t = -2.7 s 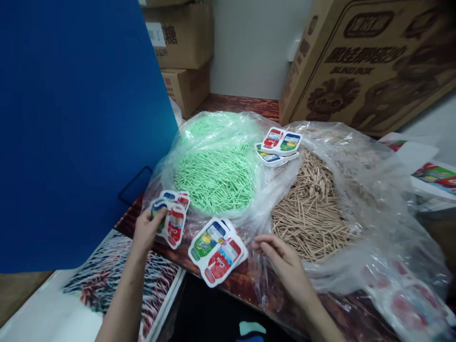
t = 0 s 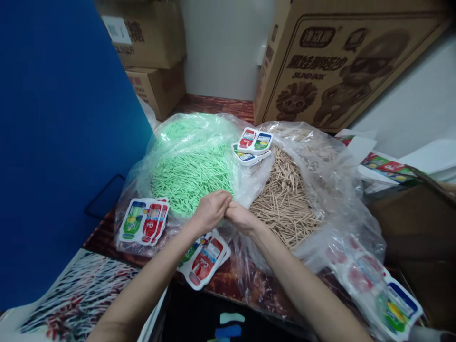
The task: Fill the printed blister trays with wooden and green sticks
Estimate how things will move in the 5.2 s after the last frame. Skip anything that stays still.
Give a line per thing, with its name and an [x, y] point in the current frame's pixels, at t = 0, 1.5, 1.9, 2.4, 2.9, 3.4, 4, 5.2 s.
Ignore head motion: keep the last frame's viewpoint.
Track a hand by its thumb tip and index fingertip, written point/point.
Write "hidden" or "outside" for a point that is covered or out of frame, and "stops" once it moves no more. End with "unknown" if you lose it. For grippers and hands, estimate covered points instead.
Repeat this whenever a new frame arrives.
green and red printed soda-can pack: [198, 258] [188, 242] [188, 243] [210, 246] [224, 255] [232, 249] [234, 254] [237, 252]
bunch of green sticks: hidden [237, 242] [234, 235] [225, 185] [231, 205] [228, 221] hidden hidden
left hand: [230, 197]/[238, 195] [179, 228]/[182, 227] [180, 227]/[182, 226] [202, 229]/[205, 230] [217, 231]/[220, 233] [221, 229]/[225, 228] [233, 257]/[232, 255] [242, 249]/[239, 251]
right hand: [213, 207]/[215, 211] [229, 241]/[225, 246] [226, 234]/[221, 239] [219, 186]/[215, 188] [230, 192]/[231, 192] [231, 219]/[226, 209] [241, 241]/[232, 233] [304, 230]/[298, 226]

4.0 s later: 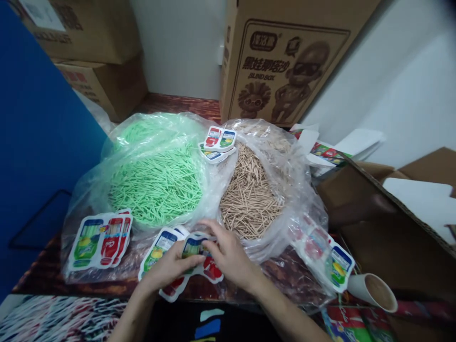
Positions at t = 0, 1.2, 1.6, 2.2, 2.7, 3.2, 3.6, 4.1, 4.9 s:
green and red printed soda-can pack: [202, 255] [207, 252] [207, 251] [220, 269] [211, 267] [209, 259] [240, 238] [224, 228] [187, 245]
bunch of wooden sticks: hidden hidden hidden hidden [255, 201] [257, 209] hidden hidden [246, 225]
left hand: [202, 258]/[202, 256] [211, 248]/[210, 250] [211, 246]/[210, 245] [224, 263]/[224, 266] [216, 264]/[215, 266] [215, 253]/[215, 253] [238, 233]/[243, 233] [225, 226]/[226, 222] [193, 241]/[191, 234]
right hand: [207, 241]/[198, 235] [268, 217]/[263, 214] [264, 225]/[264, 220] [258, 223]/[257, 220] [252, 206]/[254, 211] [250, 203]/[249, 207] [233, 235]/[234, 246] [227, 241]/[230, 245] [245, 228]/[238, 227]

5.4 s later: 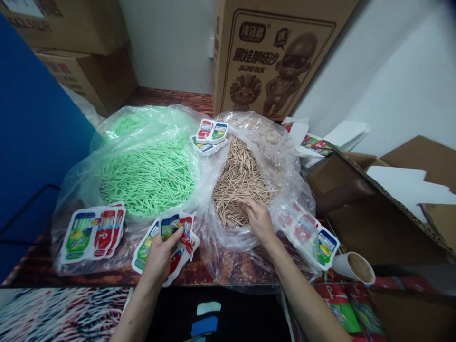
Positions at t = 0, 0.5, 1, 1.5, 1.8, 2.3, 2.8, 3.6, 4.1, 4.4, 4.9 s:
green and red printed soda-can pack: [178, 231] [178, 232] [177, 233] [177, 233] [177, 233] [187, 235] [192, 241] [192, 244] [202, 243] [206, 242] [206, 243]
bunch of wooden sticks: [249, 206] [220, 249] [221, 248] [220, 246] [218, 246] [225, 236] [224, 228] [220, 228] [239, 203] [238, 200] [226, 209]
left hand: [185, 228]/[183, 222] [185, 229]/[183, 225] [183, 230]/[180, 226] [183, 232]/[181, 228] [183, 232]/[180, 227] [192, 232]/[191, 226] [197, 238]/[197, 235] [198, 241]/[198, 238] [207, 241]/[206, 237] stops
right hand: [244, 207]/[237, 203] [216, 247]/[209, 250] [215, 248]/[207, 251] [214, 246]/[204, 247] [213, 245]/[204, 247] [219, 235]/[211, 237] [219, 226]/[210, 227] [215, 229]/[205, 231] [239, 205]/[236, 208] [237, 202]/[235, 205] [229, 200]/[228, 197]

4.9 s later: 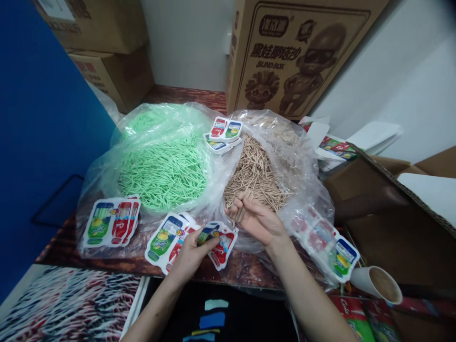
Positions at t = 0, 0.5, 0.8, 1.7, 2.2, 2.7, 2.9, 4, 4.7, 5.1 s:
green and red printed soda-can pack: [217, 241] [216, 239] [217, 239] [220, 242] [220, 242] [224, 244] [223, 244] [227, 232] [225, 228] [224, 222]
bunch of wooden sticks: [239, 209] [235, 209] [234, 207] [240, 213] [243, 208] [242, 212] [242, 213] [250, 207] [242, 209] [237, 204]
left hand: [219, 240]/[218, 233] [220, 236]/[219, 237] [221, 237]/[219, 237] [224, 239]/[224, 236] [225, 238]/[224, 235] [228, 240]/[228, 235] [228, 240]/[227, 238] [231, 229]/[228, 231] [231, 223]/[226, 224] [227, 222]/[224, 221]
right hand: [242, 200]/[241, 197] [235, 200]/[232, 202] [235, 198]/[232, 201] [237, 203]/[235, 207] [243, 200]/[240, 202] [239, 203]/[239, 205] [240, 203]/[238, 208] [251, 195]/[247, 199] [250, 199]/[242, 204] [237, 205]/[230, 207]

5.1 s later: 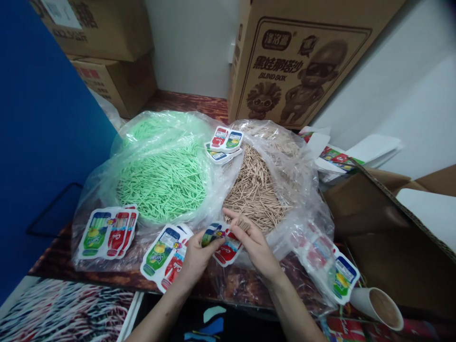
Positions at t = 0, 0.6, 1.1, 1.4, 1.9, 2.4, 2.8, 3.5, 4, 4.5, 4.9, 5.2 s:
green and red printed soda-can pack: [222, 240] [222, 228] [223, 230] [222, 231] [212, 232] [129, 236] [99, 229] [95, 231] stops
green and red printed soda-can pack: [167, 257] [167, 257] [167, 257] [167, 257] [167, 257] [167, 257] [167, 257] [161, 256] [168, 254] [176, 257] stops
left hand: [225, 239]/[222, 237] [222, 228]/[220, 226] [225, 229]/[222, 229] [222, 229]/[219, 231] [214, 229]/[213, 226] [131, 234]/[128, 228] [99, 225]/[87, 220] [156, 237]/[159, 235] [165, 236]/[170, 238] [170, 242]/[176, 243] stops
right hand: [235, 225]/[229, 226] [246, 208]/[238, 208] [246, 211]/[245, 205] [249, 208]/[256, 203] [228, 224]/[221, 223] [233, 220]/[230, 219] [213, 228]/[210, 231] [202, 233]/[199, 238] [171, 214]/[166, 215] [144, 199]/[147, 200] [191, 189]/[191, 192] [199, 196]/[190, 193]

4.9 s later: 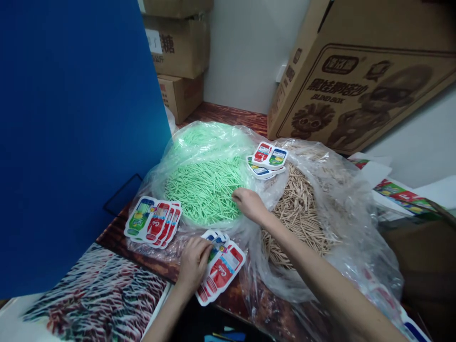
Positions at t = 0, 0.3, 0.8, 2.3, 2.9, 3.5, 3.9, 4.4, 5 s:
green and red printed soda-can pack: [219, 262] [222, 264] [222, 260] [217, 247] [83, 275] [157, 251] [176, 233] [209, 201] [207, 225]
bunch of green sticks: hidden hidden [236, 203] [237, 178] [234, 175] [246, 245] [244, 253] [246, 257] [247, 258]
left hand: [211, 246]/[214, 248] [213, 248]/[216, 251] [211, 247]/[214, 250] [205, 234]/[205, 236] [91, 266]/[95, 267] [145, 240]/[143, 242] unknown
right hand: [233, 198]/[232, 201] [240, 208]/[231, 203] [237, 209]/[230, 205] [232, 178]/[233, 178] [228, 178]/[227, 180] [240, 245]/[236, 249] [238, 253]/[235, 254] [240, 256]/[234, 258] [240, 256]/[234, 258]

